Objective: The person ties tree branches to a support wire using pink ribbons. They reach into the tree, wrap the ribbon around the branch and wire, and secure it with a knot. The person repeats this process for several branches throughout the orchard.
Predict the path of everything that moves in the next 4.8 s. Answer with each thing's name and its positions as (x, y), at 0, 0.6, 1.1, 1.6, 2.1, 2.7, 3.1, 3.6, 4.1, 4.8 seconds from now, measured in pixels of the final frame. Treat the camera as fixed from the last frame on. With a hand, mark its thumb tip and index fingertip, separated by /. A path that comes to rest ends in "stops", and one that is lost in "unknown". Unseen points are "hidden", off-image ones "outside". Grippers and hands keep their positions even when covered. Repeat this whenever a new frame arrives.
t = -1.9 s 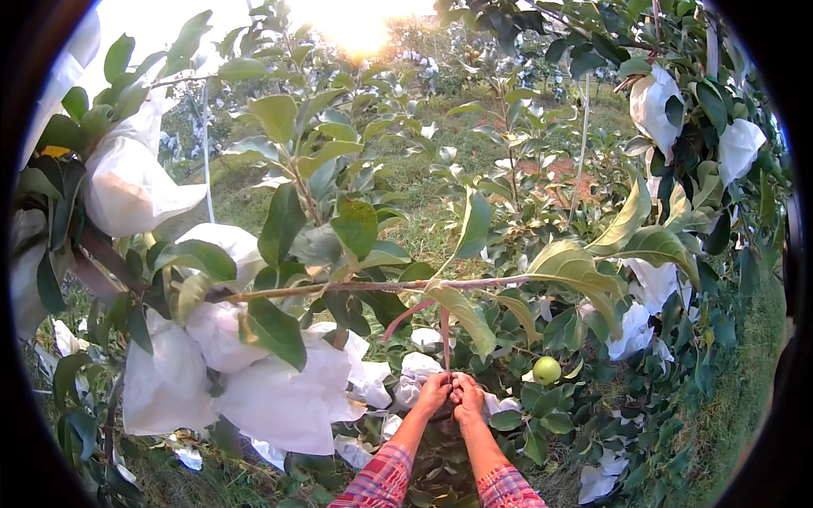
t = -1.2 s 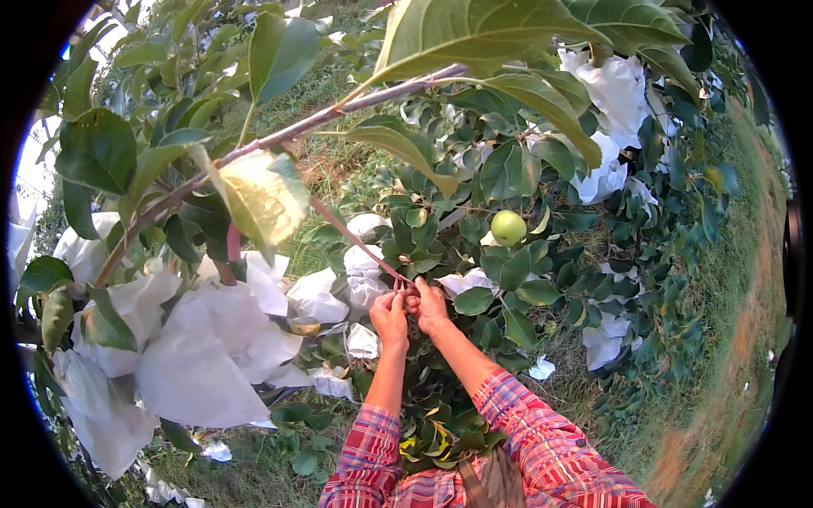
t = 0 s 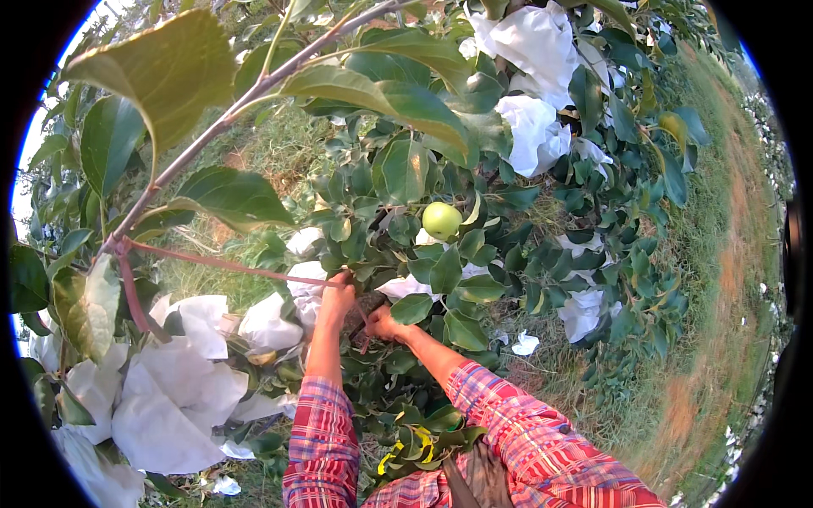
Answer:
pink ribbon: (235, 267) (243, 268) (238, 263) (247, 272) (242, 276) (246, 272) (245, 269) (255, 266) (264, 255) (263, 251)
right hand: (362, 331)/(367, 333) (357, 334)/(362, 335) (369, 320)/(371, 317) (361, 293)/(361, 292) (360, 291)/(359, 289) (362, 293)/(361, 291) (364, 292)/(363, 290) (361, 315)/(359, 314) (356, 311)/(355, 308) (351, 308)/(353, 318)

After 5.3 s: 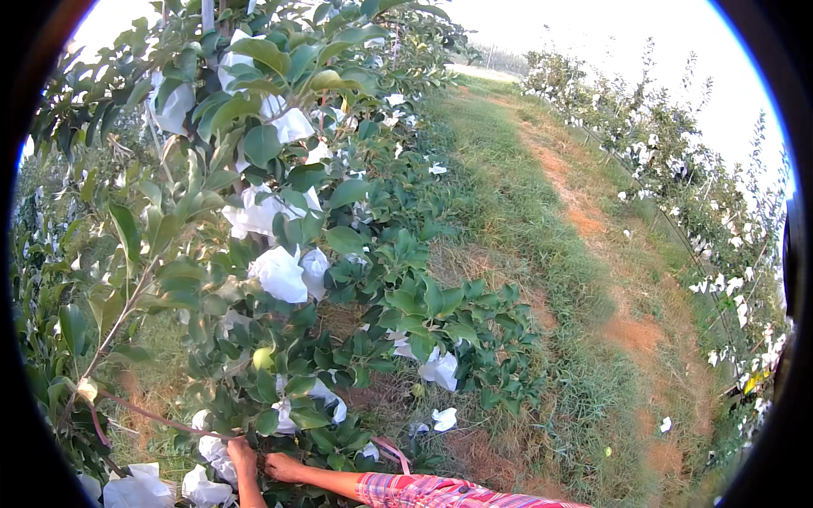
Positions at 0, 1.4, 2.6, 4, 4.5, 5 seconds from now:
pink ribbon: (395, 452) (438, 388) outside outside outside outside
left hand: (242, 443)/(243, 436) (461, 481)/(457, 466) outside outside outside outside
right hand: (264, 470)/(270, 469) (477, 380)/(464, 388) (499, 394)/(481, 402) outside unknown

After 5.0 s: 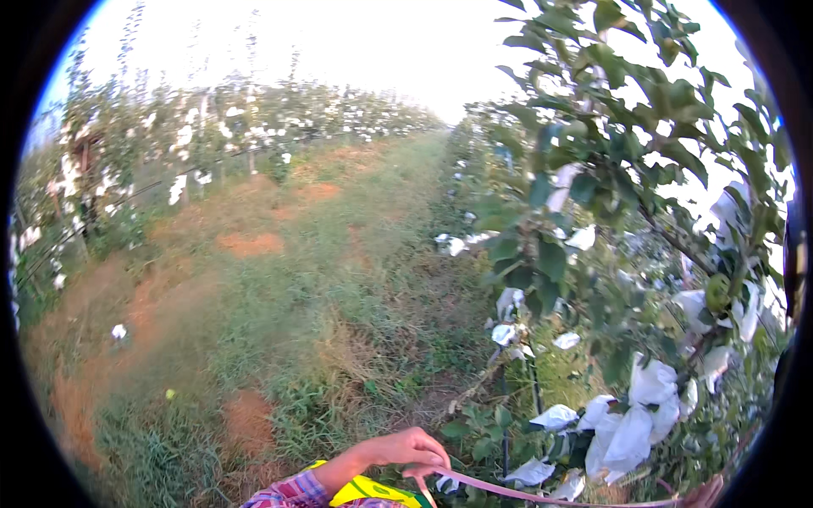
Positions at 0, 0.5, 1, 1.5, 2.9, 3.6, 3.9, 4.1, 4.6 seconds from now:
pink ribbon: (533, 497) (562, 447) outside outside (623, 397) (618, 403) (624, 413) (622, 428) (623, 417)
thin leafy apple branch: (752, 212) (752, 212) (752, 212) (751, 234) (720, 207) (719, 231) (742, 241) (743, 253) (742, 249)
left hand: (439, 464)/(446, 470) (602, 333)/(611, 322) (716, 232)/(722, 223) (716, 266)/(720, 241) (701, 297)/(713, 267) (707, 285)/(716, 264) (685, 285)/(701, 265) (678, 307)/(690, 305) (695, 295)/(701, 299)
right hand: (710, 482)/(708, 478) outside outside outside (716, 318)/(713, 313) (711, 295)/(710, 291) (713, 296)/(710, 295) (713, 304)/(708, 299) (708, 318)/(706, 299)

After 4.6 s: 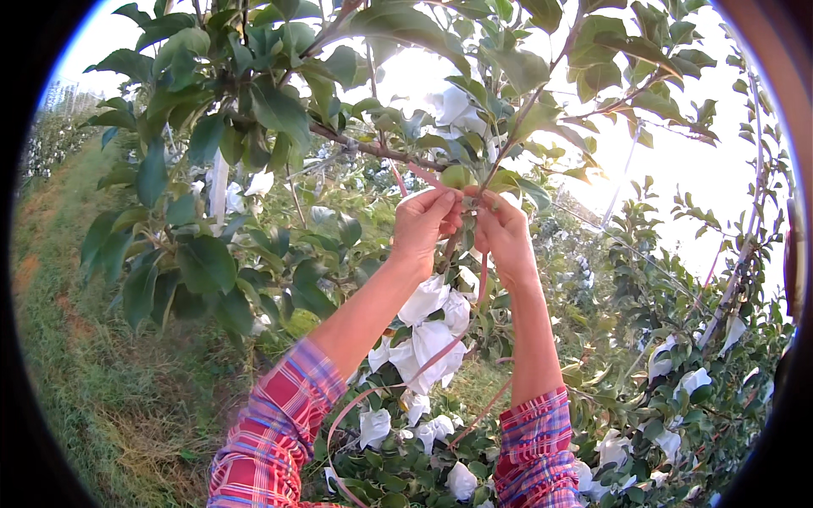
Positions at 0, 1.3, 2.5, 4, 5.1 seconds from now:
pink ribbon: (438, 356) (428, 335) (420, 331) (443, 215) (404, 324)
thin leafy apple branch: (514, 133) (510, 120) (508, 126) (529, 109) (478, 113)
left hand: (453, 197)/(462, 198) (470, 207)/(470, 212) (470, 223)/(468, 215) (452, 205)/(453, 193) (452, 182)/(444, 179)
right hand: (481, 214)/(469, 195) (471, 242)/(460, 243) (481, 248)/(477, 249) (463, 214)/(463, 208) (462, 204)/(456, 195)

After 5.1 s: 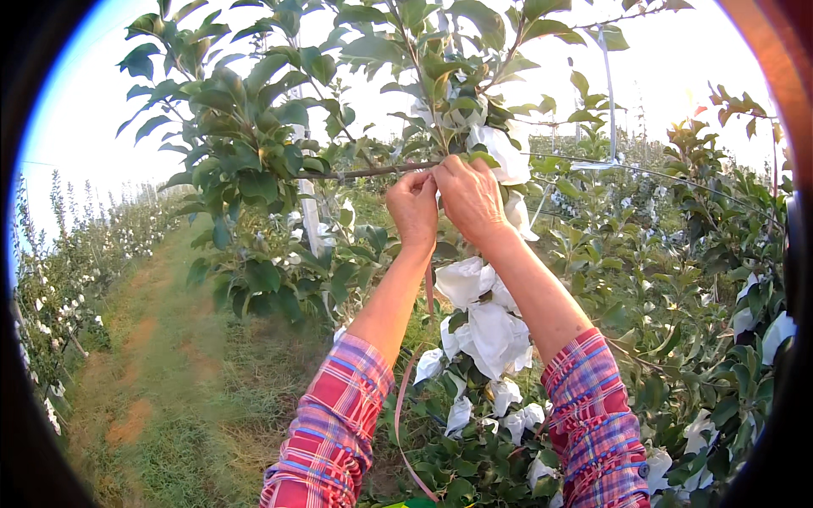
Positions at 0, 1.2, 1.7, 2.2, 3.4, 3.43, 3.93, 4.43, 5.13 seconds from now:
pink ribbon: (428, 305) (438, 303) (430, 310) (429, 313) (487, 252) (491, 260) (531, 349) (542, 390) (455, 356)
thin leafy apple branch: (429, 108) (455, 131) (462, 128) (461, 128) (501, 131) (507, 135) (508, 141) (441, 134) (363, 134)
left hand: (437, 173)/(435, 172) (449, 197)/(463, 187) (454, 202)/(463, 197) (459, 214)/(468, 216) (491, 270)/(503, 280) (493, 274)/(505, 283) (494, 432)/(508, 433) (497, 501)/(507, 502) (490, 410)/(491, 406)
right hand: (455, 189)/(444, 182) (465, 204)/(459, 194) (463, 202)/(468, 196) (464, 218)/(469, 225) (482, 191)/(480, 202) (486, 195)/(482, 205) (540, 300)/(530, 310) (545, 414)/(536, 421) (493, 413)/(487, 417)

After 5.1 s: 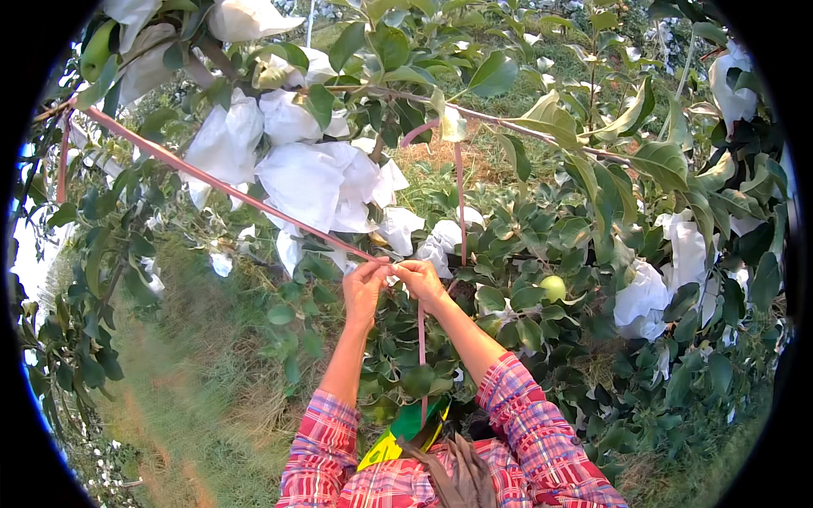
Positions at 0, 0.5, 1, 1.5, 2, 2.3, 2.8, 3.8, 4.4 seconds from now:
pink ribbon: (305, 226) (288, 245) (266, 231) (278, 212) (282, 209) (280, 220) (281, 228) (349, 444) (321, 491)
thin leafy apple branch: hidden (37, 165) (37, 200) (50, 199) (75, 224) (94, 234) hidden hidden hidden
left hand: (385, 269)/(385, 261) (371, 261)/(370, 264) (366, 270)/(366, 272) (383, 259)/(383, 261) (370, 259)/(375, 261) (364, 266)/(373, 268) (398, 313)/(406, 313) (398, 480)/(401, 476) (334, 501)/(338, 501)
right hand: (393, 266)/(390, 274) (384, 267)/(383, 273) (375, 275)/(384, 281) (386, 263)/(395, 268) (408, 274)/(414, 276) (407, 281)/(410, 289) (413, 355)/(414, 368) (418, 490)/(419, 498) (475, 507)/(475, 504)

